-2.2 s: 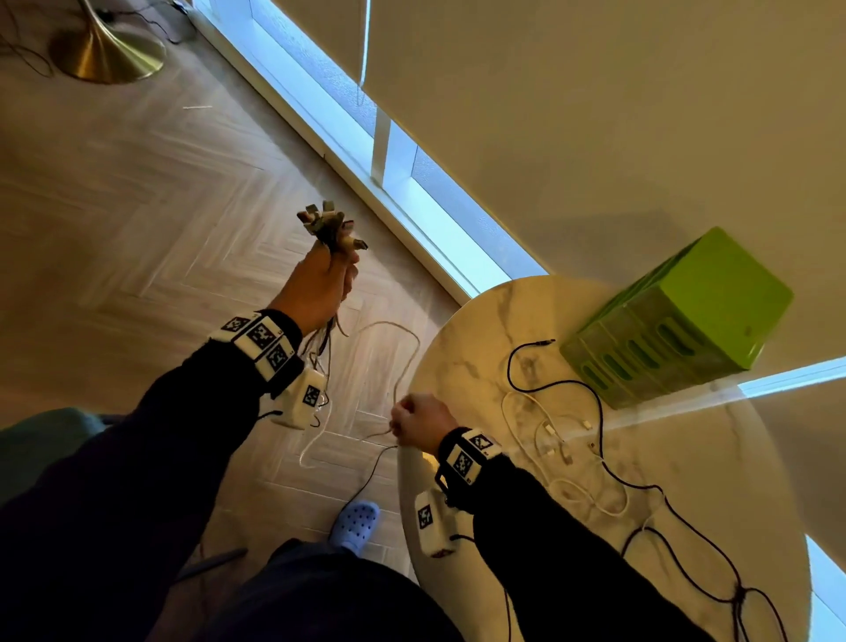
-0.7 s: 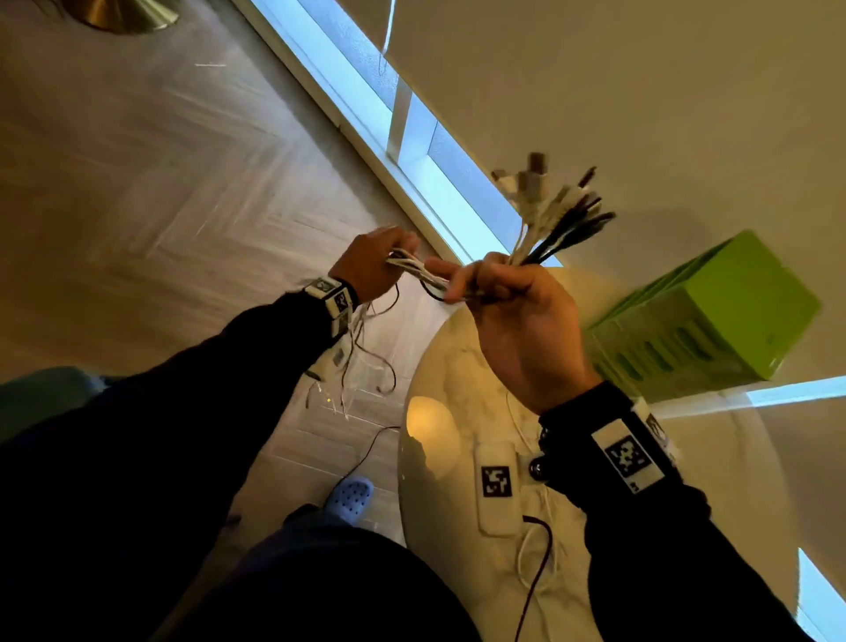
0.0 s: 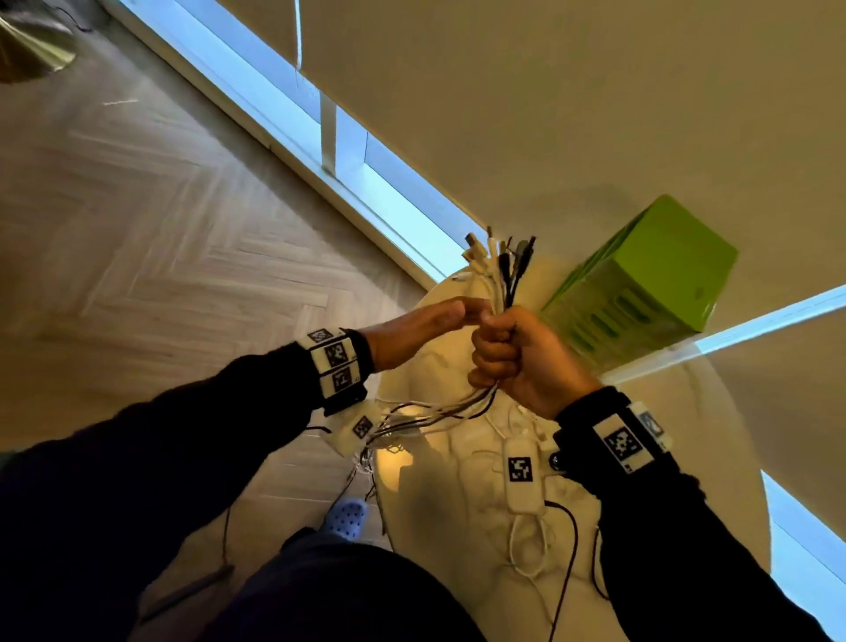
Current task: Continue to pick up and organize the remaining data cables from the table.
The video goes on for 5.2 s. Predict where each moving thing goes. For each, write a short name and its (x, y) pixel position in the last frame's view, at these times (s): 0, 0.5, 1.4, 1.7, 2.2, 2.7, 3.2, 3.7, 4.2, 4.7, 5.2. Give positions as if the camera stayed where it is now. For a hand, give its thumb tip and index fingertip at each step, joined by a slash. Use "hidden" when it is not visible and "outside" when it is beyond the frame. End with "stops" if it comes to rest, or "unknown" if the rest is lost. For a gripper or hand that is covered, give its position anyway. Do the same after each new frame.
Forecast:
bundle of white and black data cables: (486, 384) (501, 391) (465, 394) (467, 398) (542, 435) (543, 451) (532, 397) (556, 432) (534, 364) (554, 427) (514, 363)
white USB cable: (518, 536) (518, 536) (488, 434) (520, 420) (614, 491) (606, 496) (600, 479) (619, 482) (632, 447) (681, 389) (616, 414)
left hand: (474, 313)/(487, 317) (592, 333)/(539, 366) (514, 374)/(511, 358) (520, 359)/(512, 362) (602, 391)/(582, 395) (598, 384)/(588, 409) (599, 300)/(585, 327) (617, 359)/(616, 395) (591, 252)/(586, 272) (629, 351)/(624, 380) (561, 257)/(561, 282)
right hand: (486, 325)/(512, 333) (444, 400)/(444, 437) (501, 383)/(499, 389) (530, 401)/(534, 396) (648, 436)/(644, 421) (585, 453)/(586, 459) (563, 472)/(556, 499) (616, 406)/(590, 405) (591, 460)/(587, 489) (649, 376)/(641, 398) (593, 462)/(596, 498)

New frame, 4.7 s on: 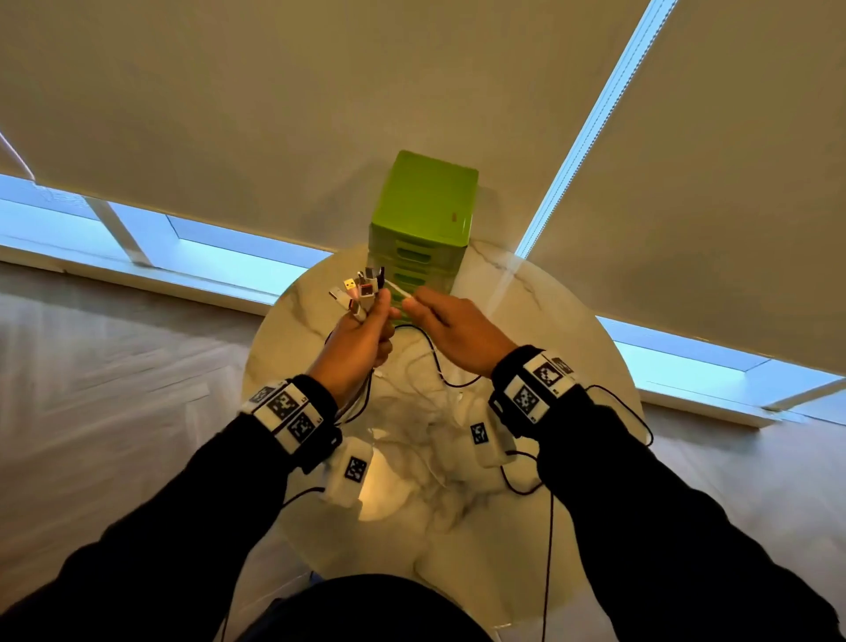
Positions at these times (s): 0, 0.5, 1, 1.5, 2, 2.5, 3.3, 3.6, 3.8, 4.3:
bundle of white and black data cables: (360, 387) (295, 353) (356, 396) (542, 455) (644, 511) (675, 551) (690, 553) (669, 522) (668, 502) (669, 450)
white USB cable: (410, 302) (397, 347) (422, 324) (578, 485) (751, 530) (711, 576) (737, 601) hidden hidden hidden
left hand: (385, 292)/(394, 317) (284, 245)/(285, 265) (390, 307)/(381, 322) (606, 392)/(590, 404) (745, 449)/(724, 464) (775, 488)/(756, 513) (794, 480)/(775, 530) (790, 464)/(742, 511) (739, 375)/(719, 412) (706, 394)/(698, 370)
right hand: (407, 303)/(415, 324) (442, 394)/(459, 421) (448, 336)/(439, 330) (583, 489)/(586, 477) (753, 586)/(729, 617) (658, 606)/(678, 547) (649, 609)/(658, 542) (607, 539)/(599, 557) (621, 538)/(642, 561) (685, 517)/(706, 549)

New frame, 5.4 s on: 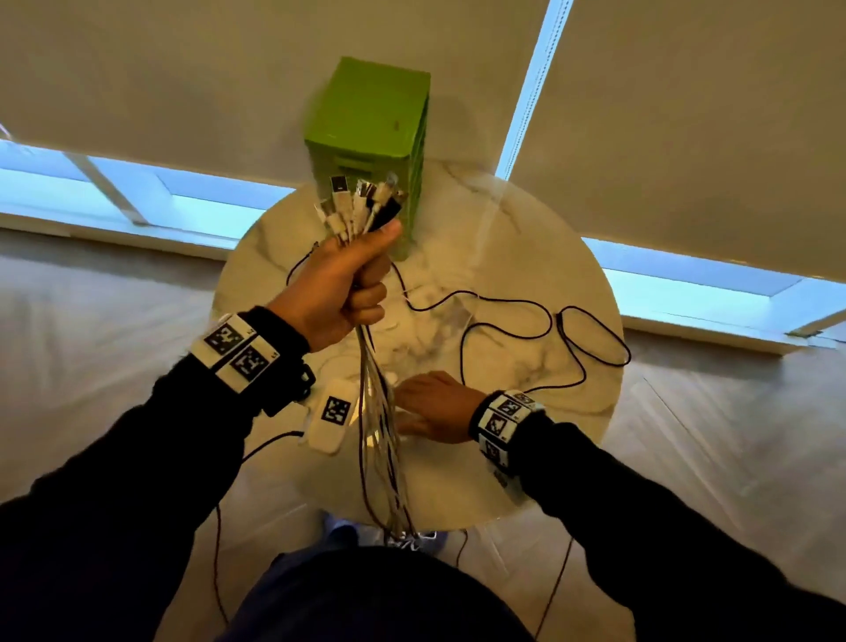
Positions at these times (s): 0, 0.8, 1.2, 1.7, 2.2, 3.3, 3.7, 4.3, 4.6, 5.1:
bundle of white and black data cables: (370, 371) (343, 378) (333, 376) (326, 370) (344, 363) (304, 347) (299, 351) (244, 300) (271, 311) (284, 314)
white USB cable: (403, 384) (353, 309) (365, 358) (381, 304) (356, 322) (363, 301) (320, 297) (345, 283) (357, 233) (358, 238)
left hand: (397, 228)/(380, 255) (320, 256)/(352, 276) (368, 276)/(376, 300) (370, 286)/(388, 306) (356, 258)/(382, 280) (327, 241)/(322, 270) (299, 247)/(305, 266) (216, 170)/(209, 184) (282, 189)/(281, 217) (310, 188)/(303, 205)
right hand: (396, 425)/(388, 405) (356, 313)/(355, 319) (398, 280)/(376, 306) (401, 257)/(394, 260) (359, 264)/(356, 274) (373, 273)/(374, 300) (322, 296)/(330, 326) (415, 323)/(427, 348) (390, 232)/(398, 261) (388, 261)/(404, 280)

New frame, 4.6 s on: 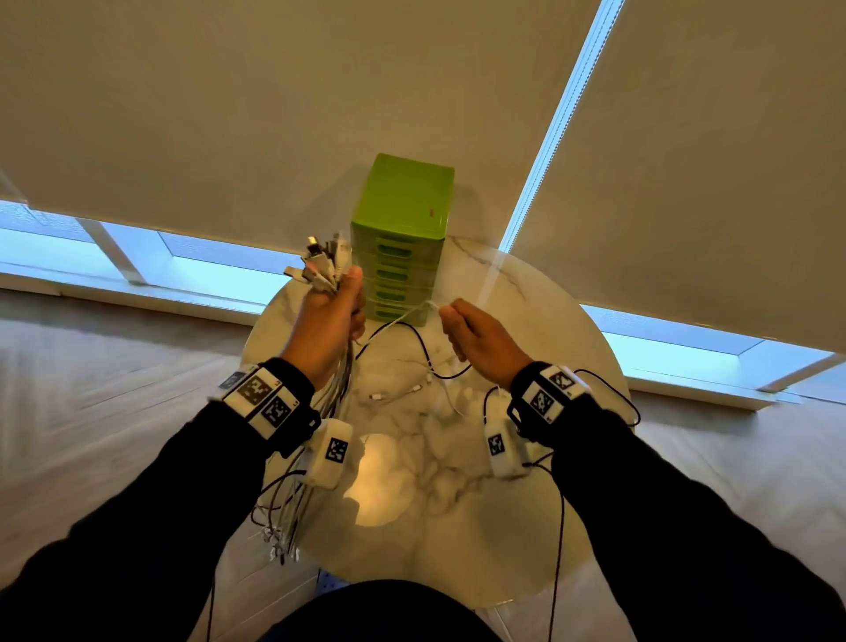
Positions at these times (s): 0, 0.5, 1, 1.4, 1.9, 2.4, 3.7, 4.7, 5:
bundle of white and black data cables: (338, 381) (350, 384) (362, 378) (463, 401) (581, 454) (642, 462) (696, 443) (781, 531) (761, 527)
white USB cable: (416, 308) (417, 314) (428, 335) (520, 378) (653, 437) (744, 473) (776, 515) hidden hidden
left hand: (353, 270)/(354, 295) (379, 270)/(375, 285) (387, 275)/(381, 288) (513, 319)/(514, 335) (672, 381)/(680, 399) (722, 380)/(730, 406) (729, 349)/(725, 384) outside outside
right hand: (444, 308)/(449, 333) (443, 333)/(454, 350) (485, 346)/(493, 325) (534, 377)/(527, 368) (621, 458)/(628, 412) (777, 518)/(758, 536) (727, 569)/(744, 546) (784, 474)/(733, 480) (767, 455)/(754, 475)

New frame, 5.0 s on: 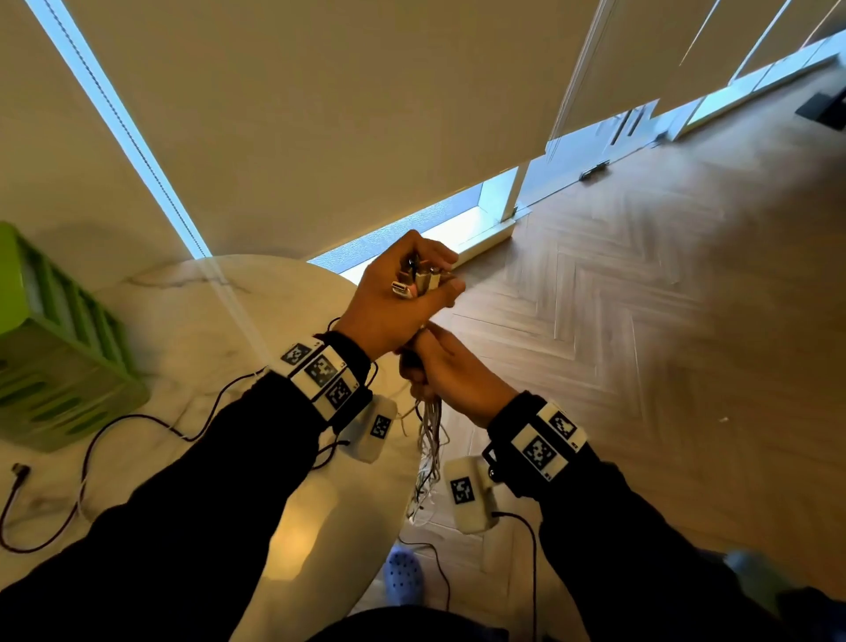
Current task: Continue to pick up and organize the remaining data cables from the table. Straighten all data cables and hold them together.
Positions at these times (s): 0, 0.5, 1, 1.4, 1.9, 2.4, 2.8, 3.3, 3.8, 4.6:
bundle of white and black data cables: (427, 390) (416, 378) (462, 365) (531, 335) (543, 360) (489, 350) (521, 383) (554, 348) (537, 375) (448, 356)
left hand: (457, 285)/(442, 270) (447, 302)/(416, 293) (485, 413)/(481, 407) (512, 370)/(497, 371) (505, 323)/(522, 322) (516, 274)/(521, 307) (538, 444)/(547, 415) (533, 431)/(518, 435) (494, 311)/(531, 337) (489, 314)/(492, 323)
right hand: (404, 329)/(402, 354) (385, 344)/(381, 364) (472, 296)/(489, 318) (572, 254)/(576, 285) (521, 299)/(534, 309) (450, 370)/(465, 396) (520, 303)/(551, 332) (573, 257)/(591, 289) (512, 318)/(525, 342) (447, 333)/(431, 347)

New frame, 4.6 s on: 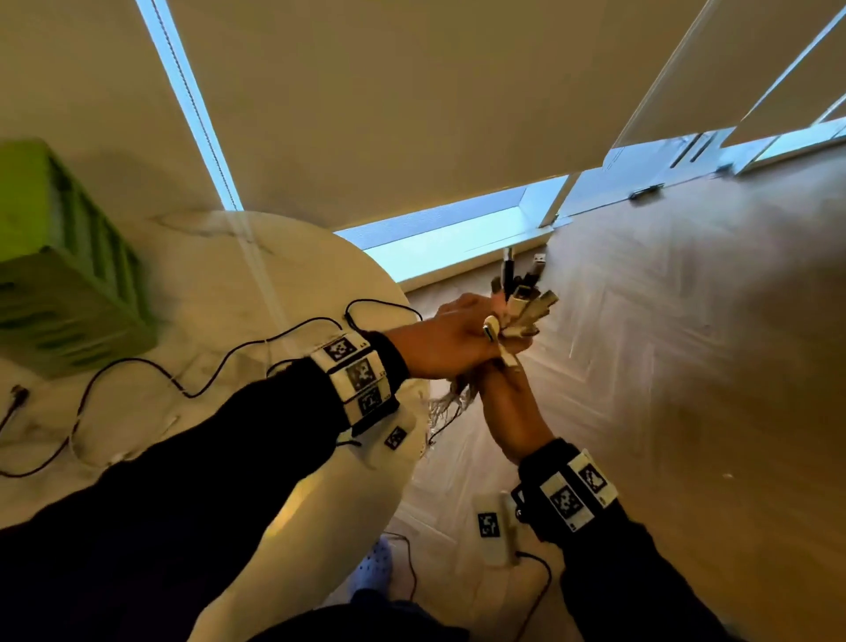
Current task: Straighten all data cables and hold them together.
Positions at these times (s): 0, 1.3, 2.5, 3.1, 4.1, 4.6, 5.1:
bundle of white and black data cables: (473, 375) (5, 551) (50, 487) (57, 496) (4, 493) outside outside
white USB cable: (99, 463) (99, 463) (74, 406) (65, 419) (56, 387) (75, 366) (29, 445)
left hand: (529, 340)/(528, 349) outside outside/(28, 387) outside/(22, 408) outside outside outside
right hand: (476, 347)/(456, 360) (43, 610)/(91, 567) (1, 394)/outside (44, 423)/(73, 433) outside/(5, 394) (92, 332)/(109, 356) (30, 468)/outside

